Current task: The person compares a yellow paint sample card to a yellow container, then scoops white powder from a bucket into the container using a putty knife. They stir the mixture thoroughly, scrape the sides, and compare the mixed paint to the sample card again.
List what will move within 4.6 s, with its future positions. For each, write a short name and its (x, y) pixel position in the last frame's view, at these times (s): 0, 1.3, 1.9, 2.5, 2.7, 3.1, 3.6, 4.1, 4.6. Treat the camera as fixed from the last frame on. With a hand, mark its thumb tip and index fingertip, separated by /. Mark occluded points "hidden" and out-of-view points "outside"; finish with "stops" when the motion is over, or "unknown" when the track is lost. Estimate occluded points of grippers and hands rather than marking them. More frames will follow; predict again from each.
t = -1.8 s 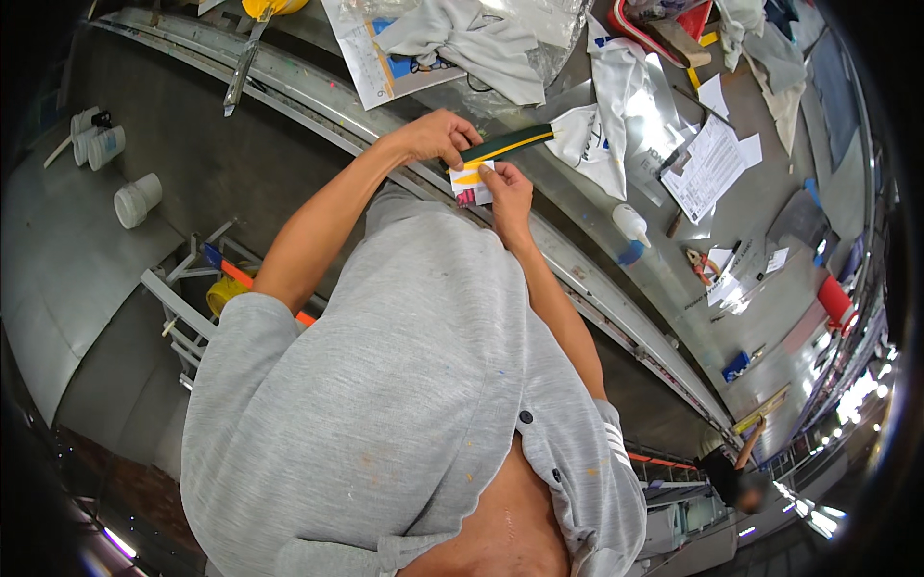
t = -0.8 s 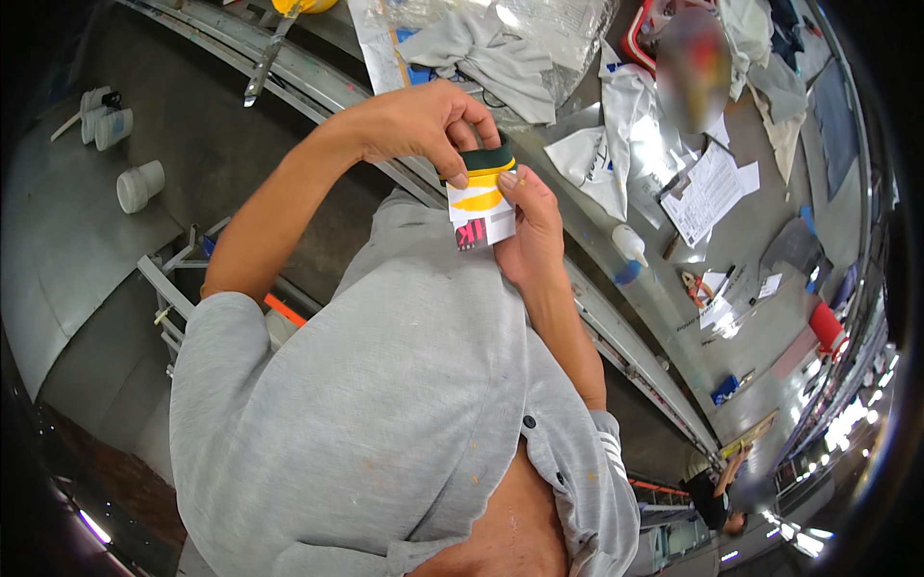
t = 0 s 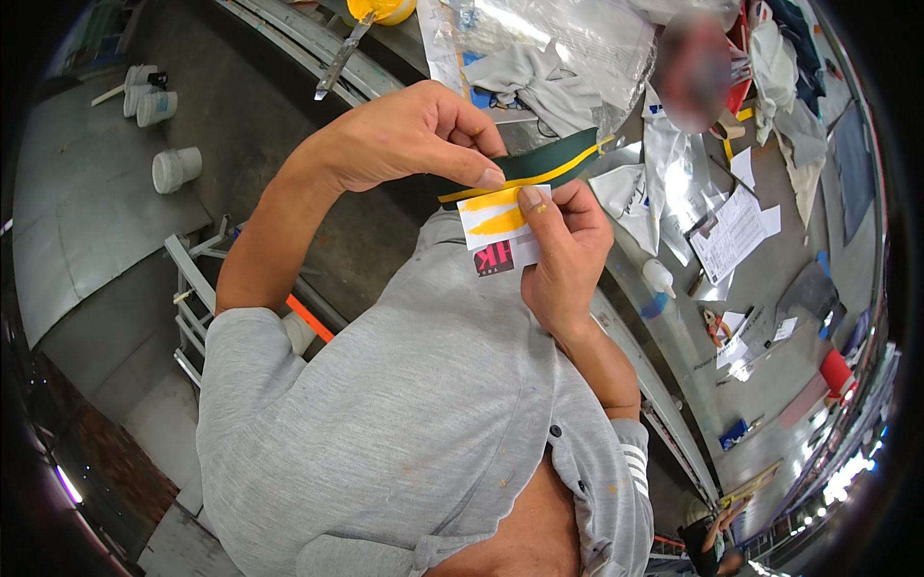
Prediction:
dark green fabric strip with yellow stripe: (531, 163) (227, 191) (250, 178) (257, 171) (255, 171) (265, 167) (291, 165) (386, 164) (471, 128)
white sample card with yellow paint streaks: (501, 228) (255, 236) (277, 218) (281, 211) (284, 212) (292, 207) (316, 209) (400, 213) (479, 193)
left hand: (495, 186)/(499, 176) (226, 228)/(232, 221) (251, 208)/(260, 201) (256, 202)/(267, 194) (246, 200)/(265, 194) (246, 177)/(271, 175) (285, 198)/(299, 194) (377, 203)/(388, 192) (440, 156)/(450, 172)
right hand: (529, 188)/(536, 205) (249, 195)/(250, 197) (267, 175)/(268, 185) (278, 176)/(276, 180) (280, 180)/(279, 185) (288, 172)/(288, 178) (313, 175)/(315, 182) (396, 173)/(396, 181) (477, 157)/(483, 167)

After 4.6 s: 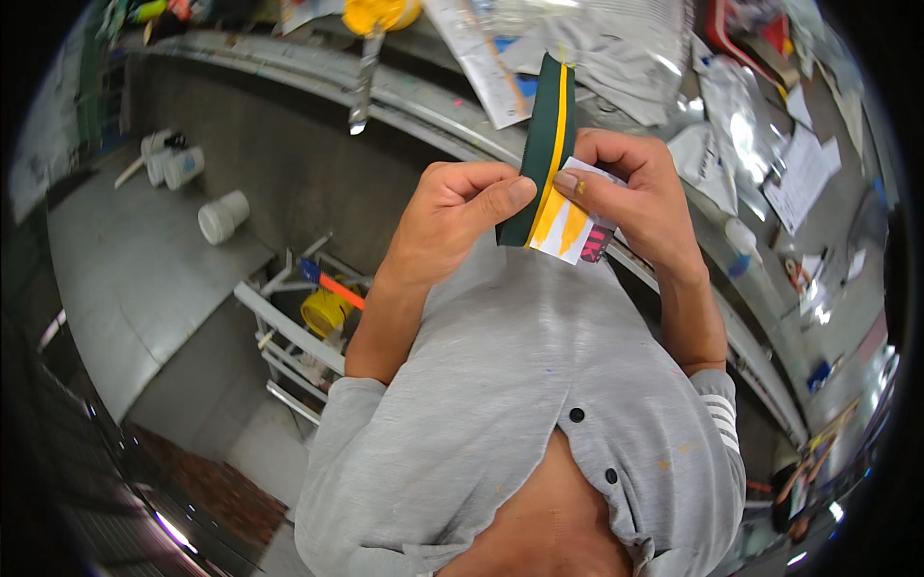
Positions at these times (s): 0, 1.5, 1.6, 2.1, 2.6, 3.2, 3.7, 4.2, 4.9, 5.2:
dark green fabric strip with yellow stripe: (546, 144) (612, 163) (602, 163) (580, 135) (587, 129) (593, 130) stops
white sample card with yellow paint streaks: (572, 216) (668, 212) (661, 209) (606, 169) stops
left hand: (521, 186)/(534, 197) (627, 206)/(619, 203) (604, 206)/(610, 195) (580, 162)/(580, 161) (584, 147)/(580, 152) (587, 155)/(583, 152) (582, 164)/(590, 155) stops
right hand: (562, 178)/(568, 185) (651, 174)/(647, 193) (646, 169)/(639, 187) (604, 145)/(601, 143) (603, 142)/(605, 146) stops

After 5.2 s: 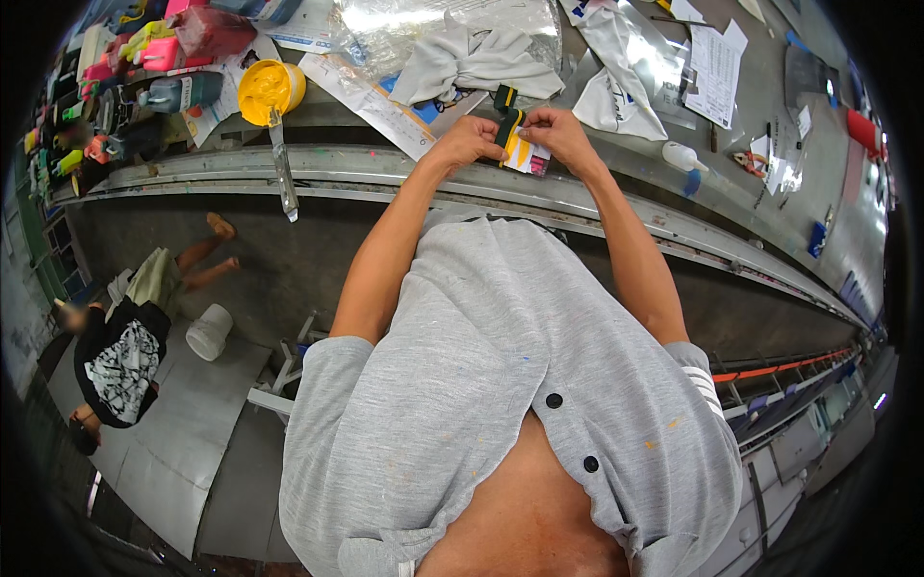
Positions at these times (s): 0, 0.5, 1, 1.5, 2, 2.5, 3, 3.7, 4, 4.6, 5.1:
dark green fabric strip with yellow stripe: (510, 121) (593, 30) (545, 17) (545, 17) (545, 17) (545, 17) (545, 17) (545, 17) (545, 17) hidden hidden
white sample card with yellow paint streaks: (527, 154) (615, 101) (591, 97) (591, 97) (591, 97) (591, 97) (591, 97) (591, 97) (591, 97) hidden hidden
small yellow paint container: (270, 91) (270, 91) (270, 91) (294, 82) (273, 91) (271, 90) (266, 94) (267, 96) (248, 100) stops
long metal putty knife: (282, 163) (282, 163) (282, 163) (279, 153) (316, 123) (378, 151) (332, 99) (391, 147) (219, 198) (109, 247) (70, 235)
left hand: (506, 158)/(509, 147) outside/(568, 15) (313, 186)/(299, 168) (328, 97)/(295, 75) (319, 100)/(282, 75) (312, 99)/(292, 84) (305, 103)/(291, 91) (311, 109)/(292, 76) (258, 181)/(250, 149) (148, 243)/(146, 234) (124, 255)/(128, 251)
right hand: (522, 133)/(524, 130) (637, 77)/(641, 63) (407, 144)/(409, 150) (325, 186)/(328, 164) (347, 133)/(345, 123) (419, 170)/(413, 161) (383, 129)/(365, 109) (434, 180)/(434, 161) (271, 221)/(273, 198) (123, 243)/(127, 241) (79, 234)/(82, 233)

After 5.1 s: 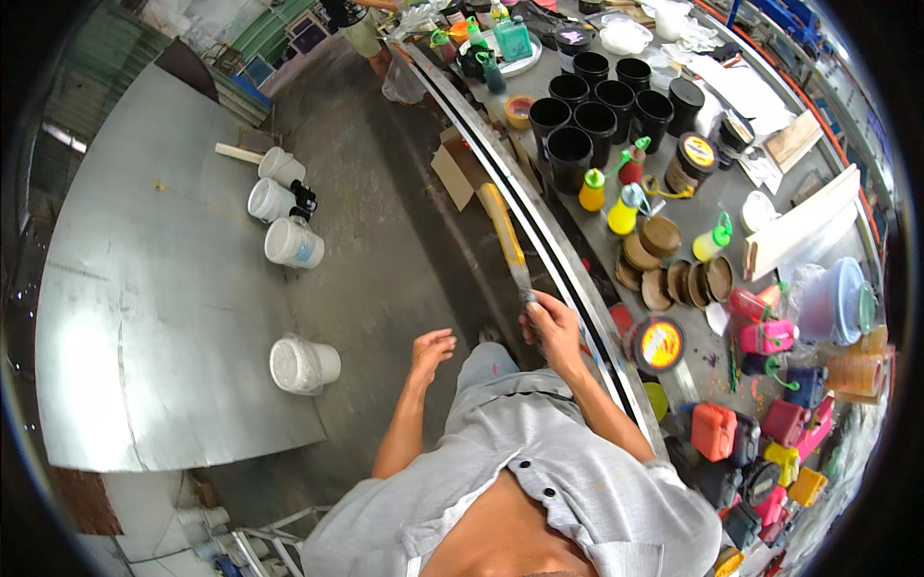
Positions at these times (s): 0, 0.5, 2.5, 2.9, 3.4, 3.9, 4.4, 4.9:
long metal putty knife: (517, 264) (545, 162) (468, 72) (468, 87) (453, 84) (439, 135) (460, 336) (404, 445)
black rag: (475, 61) (475, 61) (452, 81) (451, 62) (451, 50) (481, 57) (477, 58) hidden
left hand: (452, 339)/(450, 330) (452, 87)/(446, 66) (457, 82)/(468, 77) (469, 67)/(475, 72) (459, 54)/(473, 56) (485, 66)/(489, 68) (476, 121)/(473, 126) (510, 382)/(521, 383)
right hand: (531, 304)/(522, 296) (526, 192)/(530, 186) (460, 91)/(474, 95) (460, 94)/(470, 97) (443, 108)/(445, 117) (427, 151)/(421, 157) (432, 339)/(432, 346) (395, 426)/(393, 424)

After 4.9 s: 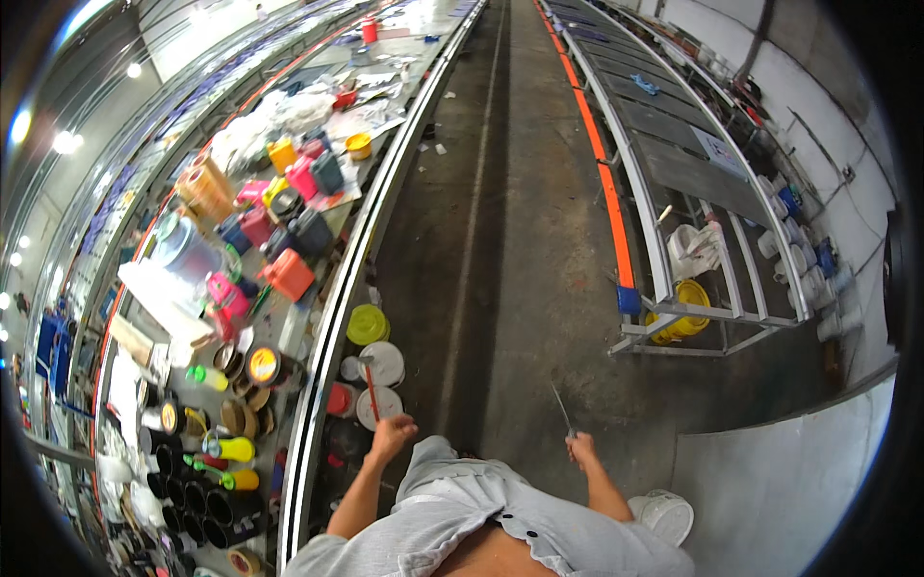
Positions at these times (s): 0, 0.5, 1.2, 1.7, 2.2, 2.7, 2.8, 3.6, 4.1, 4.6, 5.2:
small yellow paint container: (358, 146) (358, 146) (353, 152) (380, 143) (521, 193) (659, 403) (654, 432) (642, 511) (641, 513) (646, 482) (633, 455)
long metal putty knife: (566, 418) (568, 379) (568, 323) (578, 372) (542, 455) (561, 519) (586, 518) (662, 482) (660, 509) (657, 533) (647, 503)
round white bucket lid: (670, 521) (670, 521) (670, 521) (670, 521) (670, 521) (670, 521) (670, 521) (688, 503) outside outside outside
left hand: (411, 428)/(407, 421) (379, 182)/(362, 184) (363, 161)/(343, 169) (387, 160)/(375, 154) (499, 192)/(522, 182) (653, 378)/(661, 393) (648, 408)/(653, 424) (646, 502)/(642, 507) (645, 503)/(640, 509) (639, 461)/(641, 471) (623, 435)/(627, 443)
right hand: (564, 441)/(565, 444) (559, 444)/(560, 446) (567, 339)/(570, 341) (566, 393)/(569, 397) (523, 464)/(519, 466) (559, 518)/(553, 523) (573, 528)/(570, 531) (651, 501)/(654, 500) outside (658, 548)/(658, 549) (649, 510)/(643, 515)

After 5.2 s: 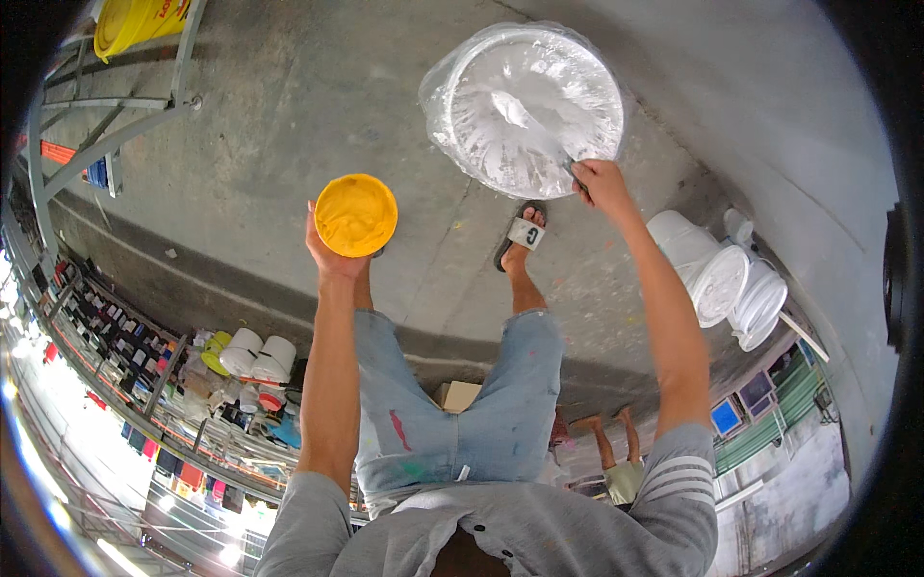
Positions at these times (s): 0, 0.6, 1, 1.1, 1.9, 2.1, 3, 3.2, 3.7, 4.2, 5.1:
small yellow paint container: (355, 215) (485, 152) (461, 154) (429, 166) (467, 156) (523, 159) (468, 293) (468, 306) (334, 321) (217, 384) (108, 419)
long metal putty knife: (556, 151) (575, 260) (593, 213) (594, 179) (629, 215) (599, 222) (495, 366) (505, 370) (405, 362) (221, 442) (90, 452)
round white bucket lid: (720, 286) (720, 286) (720, 286) (720, 286) (720, 286) (720, 286) (714, 271) (647, 186) (530, 101) (341, 567) hidden
left hand: (311, 205)/(343, 183) (432, 132)/(472, 116) (414, 138)/(449, 119) (382, 154)/(415, 134) (416, 135)/(452, 124) (474, 128)/(509, 125) (443, 258)/(488, 258) (435, 277)/(484, 266) (303, 304)/(320, 275) (202, 384)/(192, 367) (124, 435)/(106, 418)
right hand: (573, 167)/(574, 179) (576, 302)/(587, 286) (602, 261)/(605, 248) (609, 213)/(614, 208) (659, 265)/(653, 263) (642, 274)/(646, 259) (679, 271)/(690, 264) (602, 248)/(610, 239) (518, 177)/(520, 168) (248, 481)/(248, 467) (74, 450)/(68, 441)

